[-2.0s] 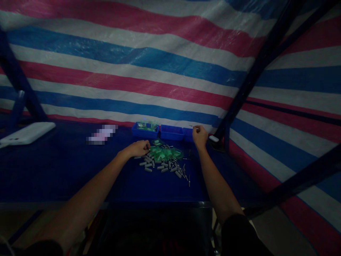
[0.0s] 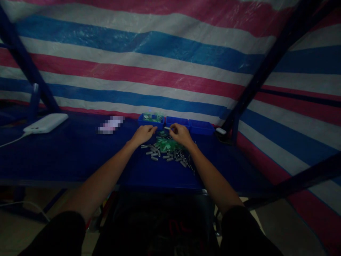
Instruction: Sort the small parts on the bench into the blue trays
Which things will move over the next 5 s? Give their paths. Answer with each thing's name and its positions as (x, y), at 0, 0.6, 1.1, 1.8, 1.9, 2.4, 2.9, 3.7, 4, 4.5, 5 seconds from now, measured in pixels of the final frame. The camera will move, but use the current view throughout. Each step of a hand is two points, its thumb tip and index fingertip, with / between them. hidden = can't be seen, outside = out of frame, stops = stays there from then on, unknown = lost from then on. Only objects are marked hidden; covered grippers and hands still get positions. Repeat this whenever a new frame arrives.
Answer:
small grey tube: (167, 129) (188, 125) hidden hidden hidden hidden hidden hidden hidden hidden hidden
small grey tube: hidden (155, 136) (155, 134) (155, 134) (154, 135) (165, 136) (165, 131) (188, 124) hidden hidden hidden
thin metal pin: hidden hidden hidden hidden hidden hidden hidden hidden hidden (152, 139) (161, 136)
left hand: (157, 129)/(154, 136) (154, 136)/(154, 136) (154, 130)/(152, 137) (155, 130)/(152, 137) (155, 131)/(152, 137) (164, 131)/(162, 139) (162, 128)/(161, 140) (146, 141)/(147, 141) (149, 140)/(150, 141) (152, 138)/(151, 139) (159, 132)/(160, 132)
right hand: (171, 132)/(171, 130) (188, 125)/(189, 126) (219, 139)/(226, 137) (218, 140)/(226, 138) (218, 140)/(225, 138) (199, 132)/(199, 128) (170, 134)/(166, 133) (188, 124)/(186, 125) (176, 130)/(174, 131) (167, 135)/(167, 135) (166, 133)/(166, 136)

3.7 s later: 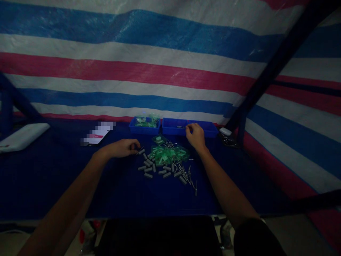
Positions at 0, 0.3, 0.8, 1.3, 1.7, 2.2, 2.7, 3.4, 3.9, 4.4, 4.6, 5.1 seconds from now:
thin metal pin: hidden hidden (147, 147) (155, 145) (201, 122) hidden hidden hidden hidden hidden hidden hidden
small grey tube: (142, 151) (142, 151) (142, 151) (143, 152) (144, 153) (144, 144) (155, 147) (170, 127) hidden hidden hidden hidden
small grey tube: hidden hidden hidden hidden hidden hidden hidden hidden hidden (147, 152) (148, 145) (165, 131)
left hand: (139, 151)/(141, 149) (144, 149)/(145, 148) (146, 147)/(146, 147) (154, 141)/(155, 140) (145, 154)/(144, 151) (144, 145)/(146, 144) (153, 144)/(156, 139) (145, 147)/(144, 147) (149, 140)/(149, 147) (149, 154)/(149, 152) (149, 145)/(146, 148) (154, 155)/(150, 157)
right hand: (188, 127)/(186, 128) (173, 136)/(172, 137) (164, 143)/(163, 142) (162, 143)/(162, 145) (204, 124)/(205, 123) (169, 139)/(168, 135) (156, 147)/(156, 145) (170, 128)/(172, 127) (153, 145)/(151, 142) (174, 132)/(175, 128) (162, 142)/(162, 136) (166, 133)/(166, 130)

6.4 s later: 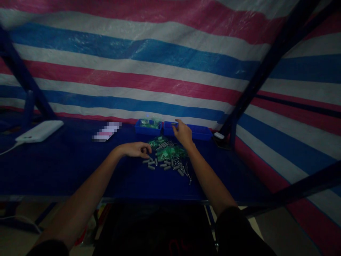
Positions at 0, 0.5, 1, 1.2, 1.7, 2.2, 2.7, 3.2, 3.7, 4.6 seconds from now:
small grey tube: (145, 161) (152, 143) (173, 125) hidden hidden hidden hidden hidden hidden hidden
small grey tube: hidden hidden hidden (148, 160) (161, 135) (175, 130) (200, 147) (193, 145) (187, 142) hidden
small grey tube: hidden hidden hidden hidden hidden hidden (168, 139) (185, 130) hidden hidden
small grey tube: hidden hidden hidden hidden hidden hidden hidden hidden (158, 149) (165, 129)
left hand: (150, 159)/(151, 157) (153, 143)/(149, 149) (148, 160)/(147, 156) (147, 163)/(148, 159) (161, 132)/(158, 139) (160, 145)/(159, 145) (157, 151)/(158, 148) (159, 153)/(158, 150) (157, 151)/(157, 151) (156, 139)/(159, 140)
right hand: (173, 128)/(174, 124) (155, 145)/(156, 140) (173, 129)/(175, 125) (173, 133)/(176, 127) (162, 140)/(161, 136) (174, 131)/(173, 128) (168, 139)/(168, 137) (184, 133)/(185, 132) (189, 144)/(187, 143) (166, 129)/(167, 129)

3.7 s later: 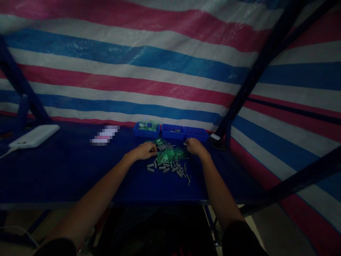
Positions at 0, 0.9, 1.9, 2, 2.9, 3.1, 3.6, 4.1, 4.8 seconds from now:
small grey tube: (157, 151) (164, 131) hidden hidden hidden hidden hidden hidden hidden
small grey tube: hidden hidden (159, 140) (163, 134) hidden hidden hidden hidden hidden
small grey tube: hidden hidden hidden hidden (159, 140) (160, 140) (167, 129) hidden hidden
small grey tube: (150, 166) (150, 166) (150, 166) (150, 166) (150, 166) (150, 166) (150, 166) (151, 160) (158, 146)
left hand: (156, 153)/(155, 153) (155, 141)/(158, 142) (157, 139)/(159, 146) (158, 142)/(160, 145) (160, 142)/(159, 141) (160, 140)/(159, 137) (160, 146)/(159, 141) (150, 161)/(150, 157) (158, 150)/(156, 154)
right hand: (187, 145)/(184, 144) (165, 131)/(165, 130) (161, 142)/(160, 142) (166, 133)/(165, 136) (169, 139)/(168, 134) (163, 145)/(160, 140) (169, 129)/(169, 129) (177, 138)/(177, 136) (160, 146)/(159, 144)

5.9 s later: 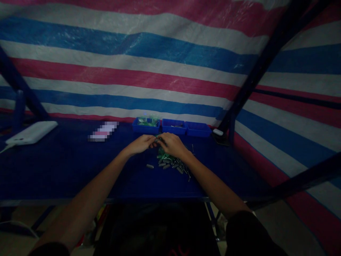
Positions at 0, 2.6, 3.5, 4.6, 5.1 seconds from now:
right hand: (159, 142)/(158, 139) (175, 132)/(172, 131) (168, 131)/(169, 134) (174, 121)/(176, 117) (172, 135)/(171, 132)

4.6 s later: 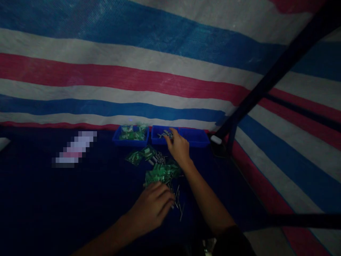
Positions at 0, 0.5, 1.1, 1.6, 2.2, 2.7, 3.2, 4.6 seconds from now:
small grey tube: hidden hidden (151, 167) (182, 140) hidden hidden hidden hidden
thin metal pin: (188, 166) (188, 166) (188, 166) hidden hidden hidden (183, 152) hidden
left hand: (173, 201)/(174, 202) (170, 211)/(182, 205) (142, 159)/(145, 153) (137, 158)/(138, 154) (138, 161)/(140, 156) (146, 167)/(149, 163) (148, 169)/(153, 161) (167, 172)/(167, 171)
right hand: (167, 138)/(170, 130) (164, 155)/(163, 149) (153, 170)/(150, 166) (181, 142)/(181, 141) (171, 152)/(170, 150) (188, 164)/(189, 159) (188, 158)/(187, 154) (190, 155)/(191, 151)

